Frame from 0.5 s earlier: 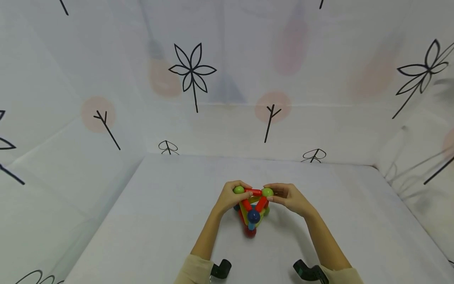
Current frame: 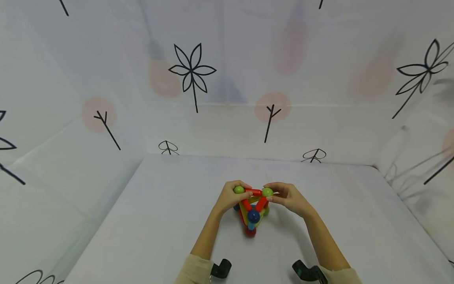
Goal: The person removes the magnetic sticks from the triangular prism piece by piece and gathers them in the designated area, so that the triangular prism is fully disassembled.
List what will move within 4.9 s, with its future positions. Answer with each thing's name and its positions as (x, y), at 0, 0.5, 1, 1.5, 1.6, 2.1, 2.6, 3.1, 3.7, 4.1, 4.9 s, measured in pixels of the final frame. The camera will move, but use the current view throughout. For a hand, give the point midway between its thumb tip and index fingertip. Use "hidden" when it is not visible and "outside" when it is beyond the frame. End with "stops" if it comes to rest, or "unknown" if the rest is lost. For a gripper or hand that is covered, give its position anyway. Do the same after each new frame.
right hand: (272, 195) (272, 194) (273, 194) (272, 193) (272, 193) (272, 192) (272, 190) (272, 190) (270, 188) stops

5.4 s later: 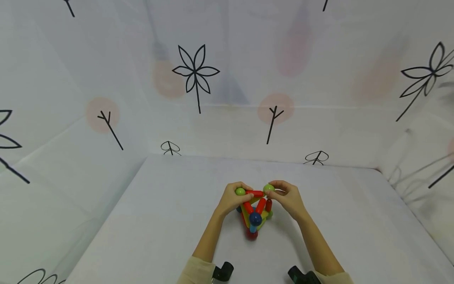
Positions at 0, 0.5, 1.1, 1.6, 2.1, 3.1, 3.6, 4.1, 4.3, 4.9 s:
green magnetic ball: (269, 189) (272, 189) (278, 180) (273, 176) (271, 177) stops
left hand: (259, 194) (259, 194) (257, 191) (248, 191) stops
right hand: (274, 188) (278, 187) (284, 180) (281, 176) (280, 177) (284, 182) (272, 186) (261, 194) stops

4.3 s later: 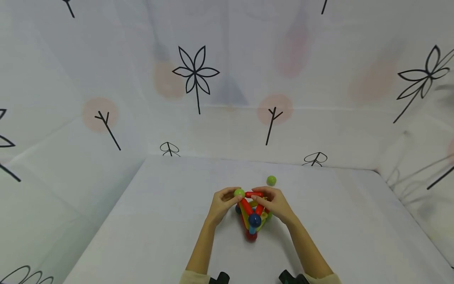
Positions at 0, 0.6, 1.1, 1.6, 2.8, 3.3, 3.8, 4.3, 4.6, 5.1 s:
short red magnetic stick: (254, 194) (253, 192) (254, 193) (254, 193) (275, 190) (293, 188) (298, 182) (296, 177) stops
right hand: (259, 195) (259, 193) (260, 194) (260, 194) (281, 191) (298, 189) (306, 183) stops

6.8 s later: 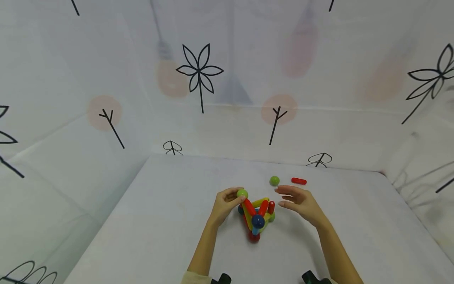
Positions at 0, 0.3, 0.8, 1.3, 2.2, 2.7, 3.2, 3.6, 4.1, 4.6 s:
short red magnetic stick: (264, 207) (263, 208) (263, 208) (261, 206) (256, 203) (256, 202) (258, 200) (261, 197) (285, 191) (302, 191)
short red magnetic stick: (271, 207) (271, 207) (271, 208) (272, 210) (267, 218) stops
left hand: (250, 195) (250, 195) (250, 194) (248, 197) (250, 204) stops
right hand: (286, 197) (276, 204) (270, 209) (267, 206) (263, 204) (262, 204) (264, 202) (268, 199) (295, 191) (313, 191)

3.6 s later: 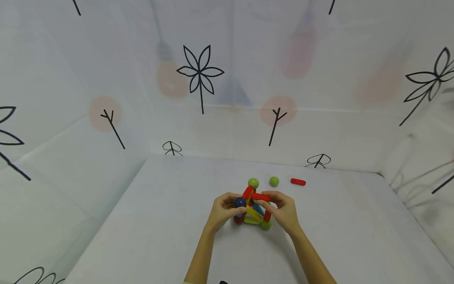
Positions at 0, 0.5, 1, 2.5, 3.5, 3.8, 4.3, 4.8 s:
short red magnetic stick: (261, 197) (285, 191) (301, 192) (302, 187) stops
right hand: (268, 199) (294, 192) (312, 192) (315, 189) (315, 187) (315, 188) (286, 195) (271, 203)

